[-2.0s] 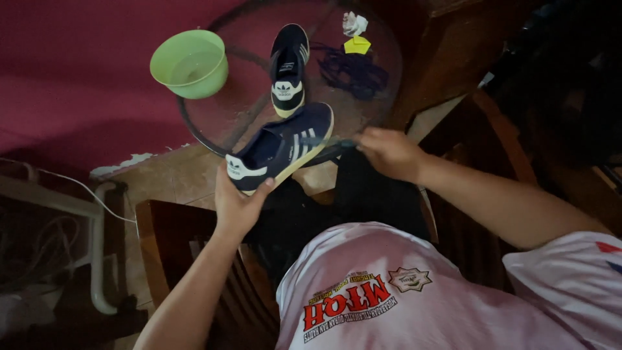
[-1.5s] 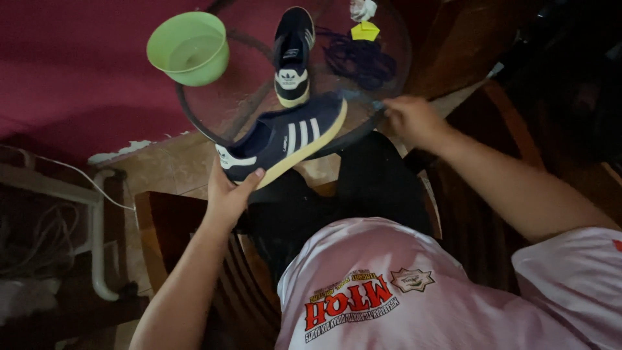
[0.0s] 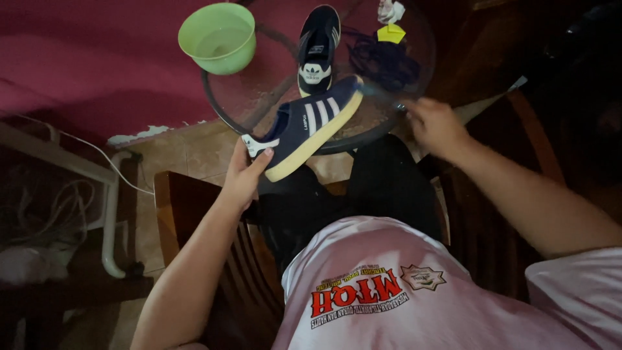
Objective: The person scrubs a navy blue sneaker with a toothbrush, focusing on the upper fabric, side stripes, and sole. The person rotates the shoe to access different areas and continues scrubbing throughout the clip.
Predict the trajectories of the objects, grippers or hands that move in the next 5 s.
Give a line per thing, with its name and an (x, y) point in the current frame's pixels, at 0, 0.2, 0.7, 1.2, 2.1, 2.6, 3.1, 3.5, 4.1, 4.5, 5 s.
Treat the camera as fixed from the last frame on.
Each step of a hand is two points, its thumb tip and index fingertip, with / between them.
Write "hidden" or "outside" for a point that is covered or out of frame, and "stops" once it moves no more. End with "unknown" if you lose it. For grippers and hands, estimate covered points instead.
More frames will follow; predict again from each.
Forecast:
navy blue sneaker with white stripes: (304, 127) (307, 128) (320, 127) (324, 131) (318, 135) (316, 137) (313, 138) (311, 135) (312, 136) (311, 135) (312, 125)
blue toothbrush: (383, 97) (354, 125) (317, 168) (315, 174) (347, 132) (385, 103) (389, 100) (390, 108) (393, 95) (388, 109) (395, 96)
left hand: (268, 147)/(260, 129) (269, 150)/(263, 134) (277, 149)/(279, 133) (285, 154)/(286, 137) (294, 167)/(273, 156) (284, 162)/(268, 145) (277, 157)/(261, 133) (273, 156)/(259, 132) (275, 155)/(260, 132) (273, 155)/(259, 132) (283, 168)/(269, 136)
right hand: (410, 117)/(401, 107) (390, 139)/(379, 129) (364, 168)/(354, 161) (365, 175)/(348, 166) (391, 136)/(376, 123) (417, 113)/(401, 104) (419, 108)/(408, 102) (418, 113)/(403, 106) (420, 111)/(412, 104) (411, 115)/(403, 113) (423, 114)/(410, 104)

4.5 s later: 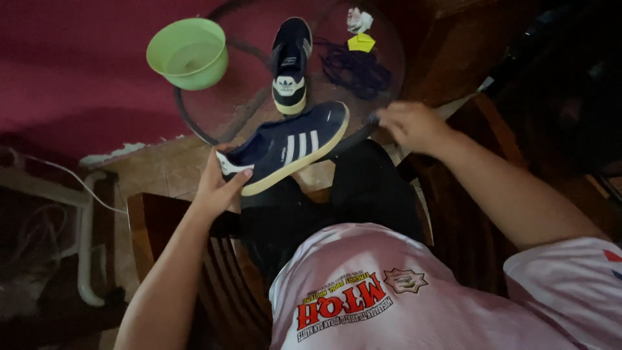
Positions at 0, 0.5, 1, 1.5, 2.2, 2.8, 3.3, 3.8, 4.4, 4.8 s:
navy blue sneaker with white stripes: (287, 148) (286, 138) (307, 148) (313, 150) (313, 150) (309, 151) (303, 153) (312, 158) (306, 150) (308, 147)
blue toothbrush: (362, 117) (368, 104) (367, 94) (364, 94) (303, 169) (319, 166) (333, 134) (354, 111) (347, 118) (353, 111)
left hand: (249, 170)/(233, 148) (260, 183)/(242, 152) (286, 202)/(300, 178) (293, 198)/(307, 189) (297, 212)/(308, 198) (302, 214)/(311, 199) (293, 209)/(304, 201) (295, 220)/(309, 214) (279, 201)/(291, 191) (278, 192)/(293, 191)
right hand: (384, 122)/(376, 120) (396, 119)/(383, 111) (392, 114)/(385, 105) (392, 111)/(383, 102) (353, 175)/(329, 163) (358, 158)/(344, 149) (372, 131)/(363, 129) (399, 122)/(381, 110) (390, 128)/(367, 112) (392, 120)/(377, 110)

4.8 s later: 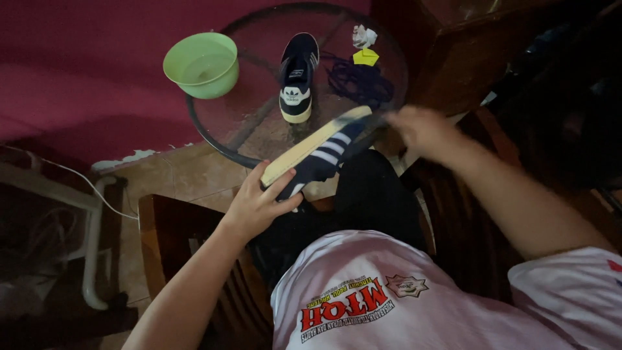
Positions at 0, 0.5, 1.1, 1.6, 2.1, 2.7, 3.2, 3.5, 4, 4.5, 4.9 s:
navy blue sneaker with white stripes: (318, 153) (314, 148) (313, 150) (314, 148) (311, 142) (304, 150) (299, 150) (297, 144) (296, 139) (294, 138) (298, 129)
blue toothbrush: (362, 120) (384, 98) (363, 116) (368, 113) (375, 102) (372, 103) (357, 126) (363, 113) (351, 133) (344, 131) (322, 143)
left hand: (287, 195)/(303, 195) (280, 188)/(298, 188) (285, 191)/(304, 179) (283, 193)/(301, 178) (287, 192)/(299, 175) (278, 184)/(261, 159) (267, 173)/(246, 149) (258, 166)/(234, 139) (262, 163)/(240, 143) (254, 158)/(236, 143) (264, 146)/(251, 136)
right hand: (400, 129)/(385, 120) (422, 111)/(408, 103) (393, 122)/(388, 125) (401, 124)/(385, 116) (399, 124)/(394, 120) (397, 124)/(390, 121) (392, 135)/(379, 129) (394, 123)/(384, 118) (380, 141)/(372, 137) (371, 142)/(361, 133) (355, 149)/(352, 148)

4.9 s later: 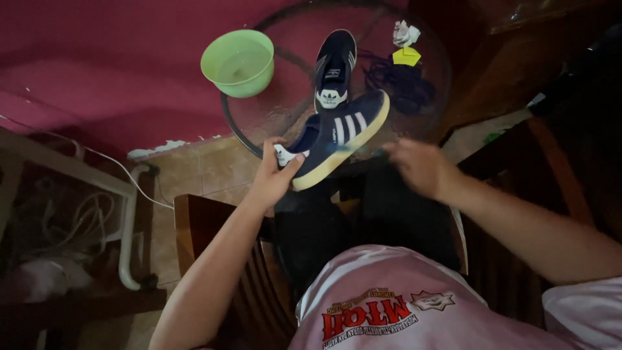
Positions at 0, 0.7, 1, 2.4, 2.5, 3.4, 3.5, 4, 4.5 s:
navy blue sneaker with white stripes: (335, 138) (338, 141) (338, 142) (350, 153) (351, 151) (351, 149) (351, 149) (347, 154) (336, 156)
blue toothbrush: (358, 151) (374, 136) (371, 142) (419, 124) (419, 124) (410, 120) (393, 133) (379, 133) (388, 126)
left hand: (301, 154)/(288, 143) (302, 162)/(294, 151) (300, 163)/(292, 149) (335, 187)/(323, 154) (334, 187)/(322, 154) (334, 186)/(325, 156) (334, 185)/(325, 154) (327, 174)/(310, 144) (322, 167)/(300, 138)
right hand: (392, 159)/(389, 158) (406, 146)/(395, 138) (406, 154)/(397, 143) (480, 133)/(466, 129) (474, 129)/(464, 130) (462, 113)/(473, 126) (431, 127)/(438, 136) (398, 118)/(411, 137) (363, 115)/(371, 122)

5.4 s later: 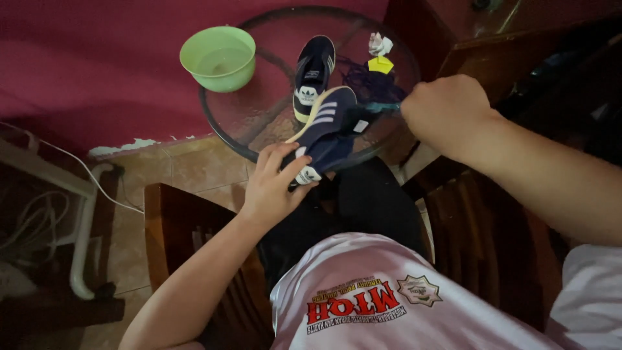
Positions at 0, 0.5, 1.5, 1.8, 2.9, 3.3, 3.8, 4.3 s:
navy blue sneaker with white stripes: (326, 134) (337, 139) (346, 139) (345, 135) (334, 138) (336, 136) (327, 133) (324, 134)
blue toothbrush: (383, 107) (384, 135) (362, 170) (379, 134) (349, 169) (339, 185) (353, 147) (377, 131)
left hand: (316, 180)/(308, 160) (322, 186)/(324, 175) (330, 190)/(331, 179) (328, 186)/(327, 173) (311, 188)/(312, 160) (313, 184)/(312, 155) (309, 180)/(299, 148) (305, 179)/(294, 143)
right hand: (421, 114)/(435, 130) (418, 130)/(425, 145) (368, 176)/(377, 183) (371, 166)/(384, 177) (367, 185)/(376, 187) (363, 187)/(349, 181) (378, 166)/(375, 160) (418, 136)/(424, 143)

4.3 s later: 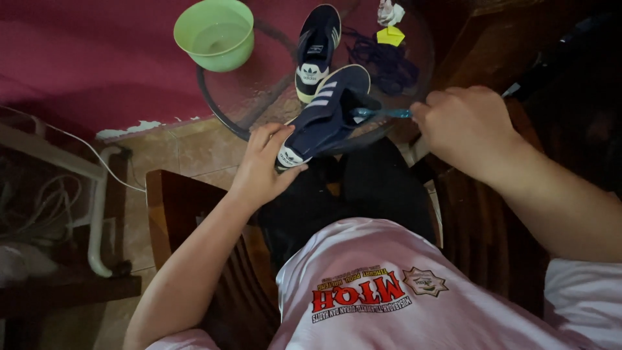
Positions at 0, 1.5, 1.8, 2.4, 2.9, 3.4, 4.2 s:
navy blue sneaker with white stripes: (325, 117) (342, 127) (342, 128) (332, 135) (330, 126) (325, 119) (326, 120)
blue toothbrush: (383, 113) (383, 97) (379, 107) (385, 100) (377, 104) (341, 129) (379, 92)
left hand: (306, 166)/(293, 127) (311, 172)/(323, 160) (311, 174)/(320, 158) (293, 157)/(282, 127) (284, 142)/(274, 128) (280, 133)/(271, 124) (280, 133)/(268, 119)
right hand: (427, 117)/(433, 125) (423, 109)/(412, 101) (416, 113)/(401, 105) (419, 108)/(405, 104) (406, 120)/(398, 110) (381, 141)/(369, 128) (414, 115)/(396, 99)

